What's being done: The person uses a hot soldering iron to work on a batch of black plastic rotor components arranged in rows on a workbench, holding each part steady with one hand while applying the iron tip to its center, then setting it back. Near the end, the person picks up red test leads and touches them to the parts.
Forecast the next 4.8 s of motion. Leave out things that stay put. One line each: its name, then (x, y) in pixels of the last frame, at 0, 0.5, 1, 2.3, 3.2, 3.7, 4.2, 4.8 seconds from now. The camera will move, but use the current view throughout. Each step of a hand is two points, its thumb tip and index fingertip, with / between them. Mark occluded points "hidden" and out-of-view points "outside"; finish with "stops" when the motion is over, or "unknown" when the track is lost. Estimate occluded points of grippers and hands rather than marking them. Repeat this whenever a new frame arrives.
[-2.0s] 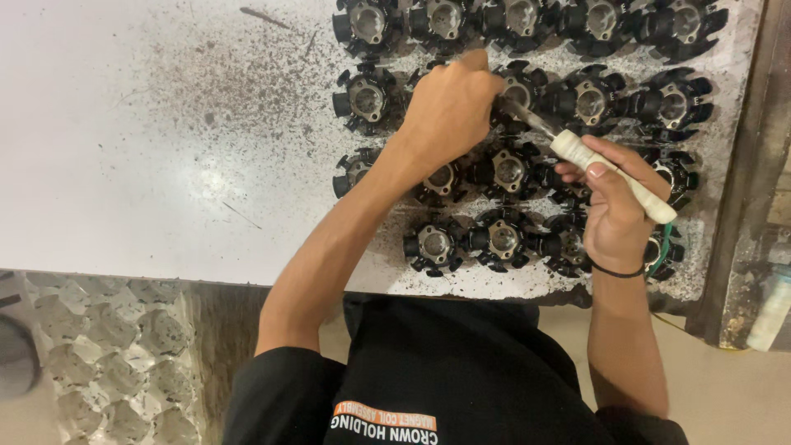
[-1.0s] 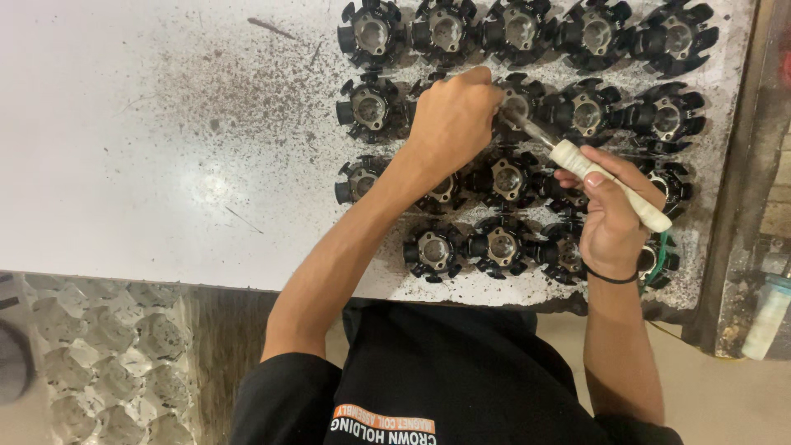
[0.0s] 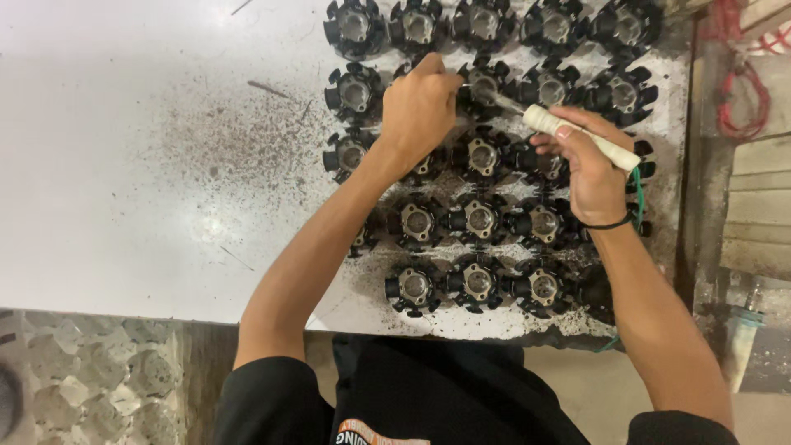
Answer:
white-handled soldering iron: (560, 129) (553, 128) (558, 128) (556, 59) (550, 61) (552, 61) (552, 61) outside
thin solder wire: hidden (368, 221) hidden (369, 180) (367, 187) (367, 191) (365, 189) (370, 309)
left hand: (447, 91)/(456, 89) (458, 81)/(467, 79) (460, 89)/(467, 85) outside (456, 22)/(464, 19) (457, 24)/(467, 20) (458, 24)/(463, 20) (460, 222)/(479, 216)
right hand: (565, 129)/(553, 110) (562, 131)/(550, 110) (564, 131)/(551, 112) (563, 57)/(551, 38) (556, 60)/(545, 41) (560, 61)/(547, 43) (558, 62)/(546, 41) (777, 294)/outside

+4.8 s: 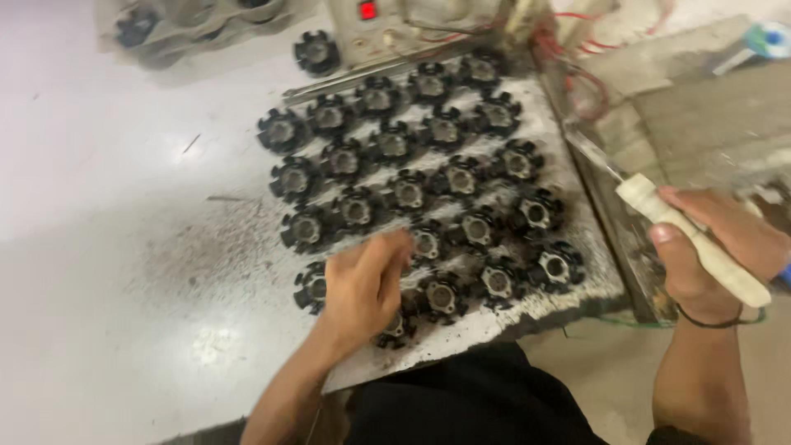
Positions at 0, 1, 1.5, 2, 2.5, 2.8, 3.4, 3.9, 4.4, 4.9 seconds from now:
white-handled soldering iron: (665, 216) (707, 246) (707, 246) (707, 246) (707, 246) (707, 246) hidden hidden hidden hidden
blue-handled soldering iron: hidden (742, 226) (628, 322) (563, 300) (601, 352) (605, 355) (603, 340) (608, 337) stops
thin solder wire: (342, 346) (520, 353) (574, 342) (571, 327) hidden hidden hidden hidden hidden hidden
left hand: (397, 248)/(406, 239) (518, 356)/(522, 352) (571, 344)/(579, 338) (558, 325)/(571, 318) (471, 304)/(480, 287) (476, 313)/(482, 298) stops
right hand: (658, 219)/(674, 195) (733, 246)/(758, 240) (628, 340)/(655, 336) (555, 346)/(571, 276) (597, 347)/(587, 334) (593, 346)/(582, 335) (598, 333)/(582, 325) (604, 333)/(589, 326) (606, 332)/(588, 325) (611, 331)/(594, 323)

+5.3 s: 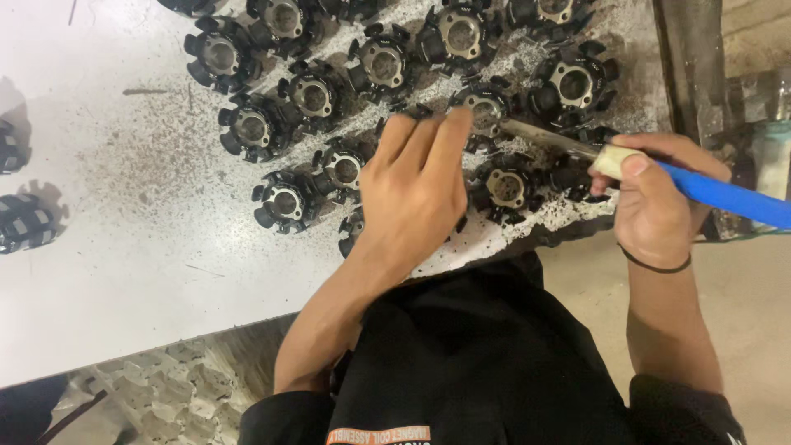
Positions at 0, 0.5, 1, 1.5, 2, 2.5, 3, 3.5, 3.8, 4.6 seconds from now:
blue-handled soldering iron: (649, 173) (625, 159) (630, 140) (630, 141) (630, 146) (630, 147) (659, 75) (604, 66) (604, 65) (611, 59)
left hand: (445, 153)/(464, 126) (451, 143)/(460, 130) (451, 151)/(462, 132) (451, 143)/(462, 129) (453, 144)/(459, 132) (456, 137)/(460, 128) (434, 129)/(458, 93) (419, 72)/(432, 53) (427, 51)/(438, 45) (433, 54)/(441, 46)
right hand: (640, 161)/(623, 155) (605, 150)/(594, 147) (614, 135)/(601, 131) (613, 133)/(599, 130) (618, 135)/(603, 133) (617, 137)/(602, 135) (649, 62)/(628, 65) (580, 55)/(572, 48) (579, 52)/(568, 44) (593, 53)/(580, 49)

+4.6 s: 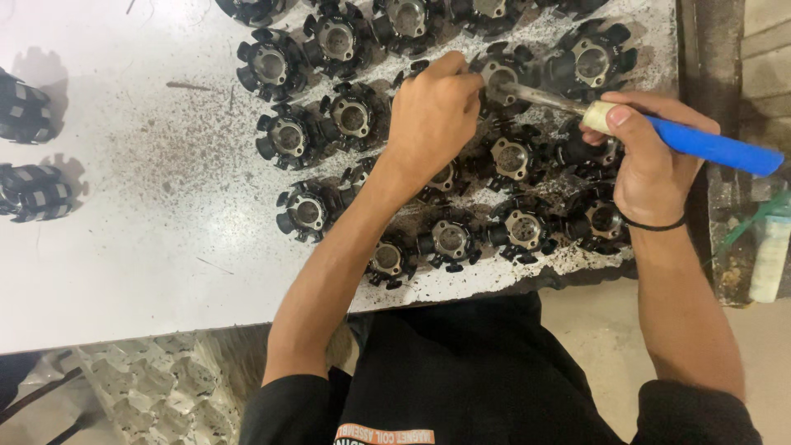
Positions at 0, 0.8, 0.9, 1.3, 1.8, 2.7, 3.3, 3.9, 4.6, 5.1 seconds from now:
blue-handled soldering iron: (635, 126) (625, 39) (621, 41) (614, 47) (620, 39) (621, 33) outside outside outside outside
thin solder wire: hidden hidden (354, 193) (364, 195) hidden hidden (340, 161) (355, 162) stops
right hand: (620, 118)/(607, 112) (603, 16)/(592, 4) (597, 20)/(588, 8) (588, 29)/(582, 14) (596, 22)/(584, 12) (608, 8)/outside outside outside outside outside

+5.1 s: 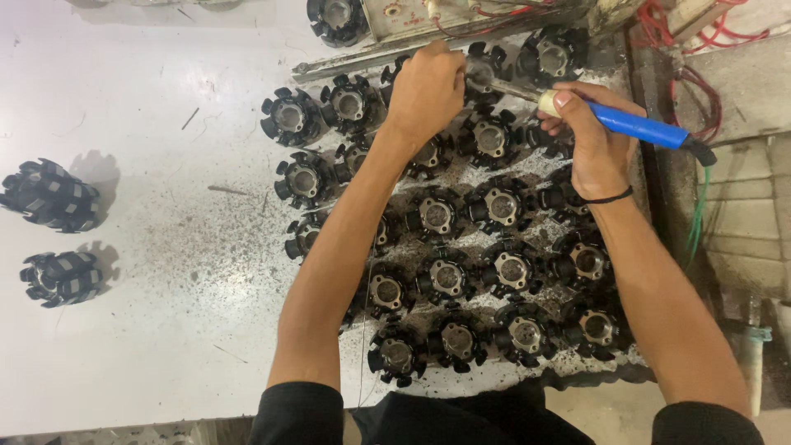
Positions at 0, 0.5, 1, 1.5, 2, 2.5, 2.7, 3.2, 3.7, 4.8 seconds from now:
blue-handled soldering iron: (587, 114) (650, 129) (641, 136) (639, 137) (638, 135) (638, 134) (641, 132) (663, 207) (652, 212) (653, 214)
thin solder wire: (371, 253) (376, 218) (392, 224) (392, 231) (394, 234) (402, 232) (397, 232) (405, 258) (401, 260) (404, 266)
left hand: (457, 74)/(459, 72) outside (509, 66)/(523, 56) (516, 57)/(522, 56) (516, 59)/(525, 56) (517, 59)/(524, 57) (519, 59)/(524, 55) (529, 143)/(528, 127) (524, 127)/(533, 125) (529, 125)/(535, 124)
right hand: (568, 95)/(558, 85) (643, 107)/(638, 98) (628, 113)/(623, 105) (625, 112)/(619, 103) (627, 112)/(619, 107) (627, 109)/(619, 102) (627, 109)/(620, 101) (657, 183)/(647, 172) (641, 187)/(632, 178) (642, 188)/(633, 179)

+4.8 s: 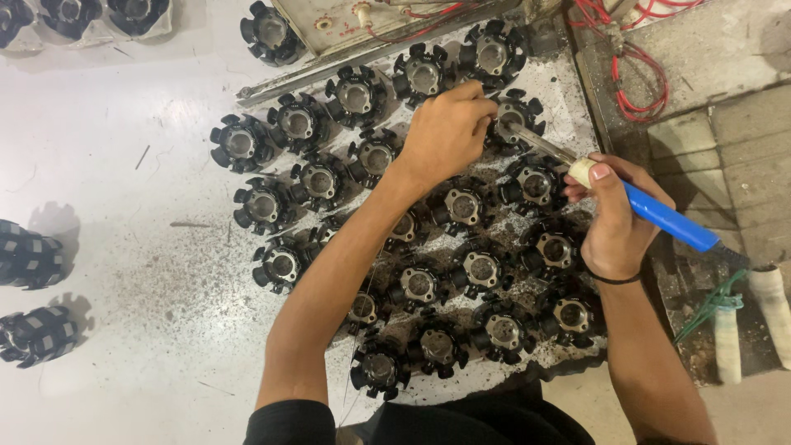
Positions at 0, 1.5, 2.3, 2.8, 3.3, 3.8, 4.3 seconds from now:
blue-handled soldering iron: (615, 192) (629, 250) (632, 250) (687, 329) (638, 324) stops
thin solder wire: (381, 274) (393, 299) (392, 299) hidden hidden hidden hidden
left hand: (484, 118)/(490, 115) (497, 179)/(510, 175) (502, 179)/(505, 174) (521, 248)/(516, 233) (508, 245)/(516, 238) stops
right hand: (601, 168)/(593, 159) (621, 229)/(608, 217) (622, 232)/(610, 216) (682, 309)/(681, 290) (633, 309)/(622, 292) (631, 305)/(621, 286) (636, 308)/(624, 290)

